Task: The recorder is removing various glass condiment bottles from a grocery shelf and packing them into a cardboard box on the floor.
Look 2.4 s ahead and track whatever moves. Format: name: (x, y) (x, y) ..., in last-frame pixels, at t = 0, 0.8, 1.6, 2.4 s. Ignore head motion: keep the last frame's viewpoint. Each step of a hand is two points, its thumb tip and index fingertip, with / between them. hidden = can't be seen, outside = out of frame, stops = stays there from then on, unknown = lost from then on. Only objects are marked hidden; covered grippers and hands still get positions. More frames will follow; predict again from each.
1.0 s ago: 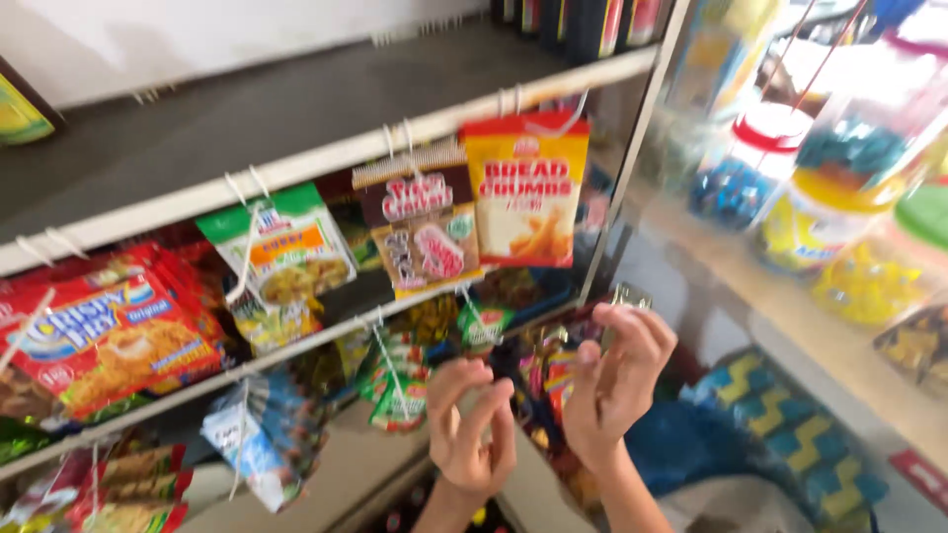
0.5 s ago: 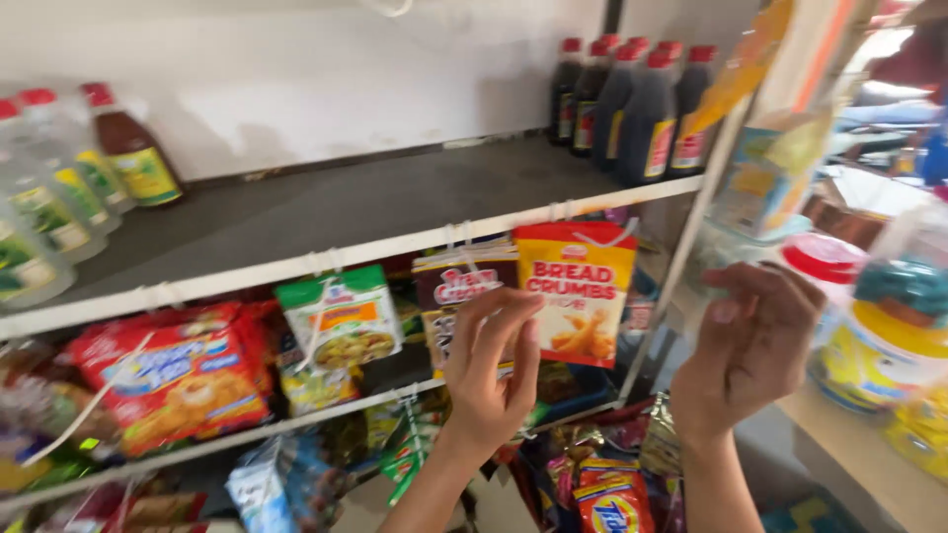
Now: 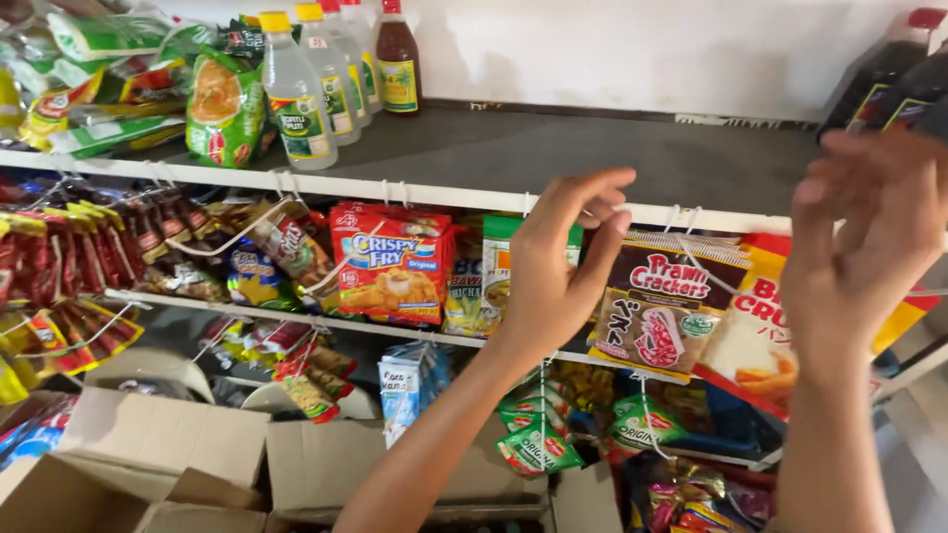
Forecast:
small dark sauce bottle with red cap and red label: (915, 98) (915, 98) (840, 128) (771, 123)
left hand: (620, 215)/(621, 183) (817, 115)/(811, 114) (809, 113)/(801, 97) (808, 92)/(778, 94)
right hand: (824, 184)/(829, 162) outside (862, 81)/(902, 74) (885, 59)/(892, 49)

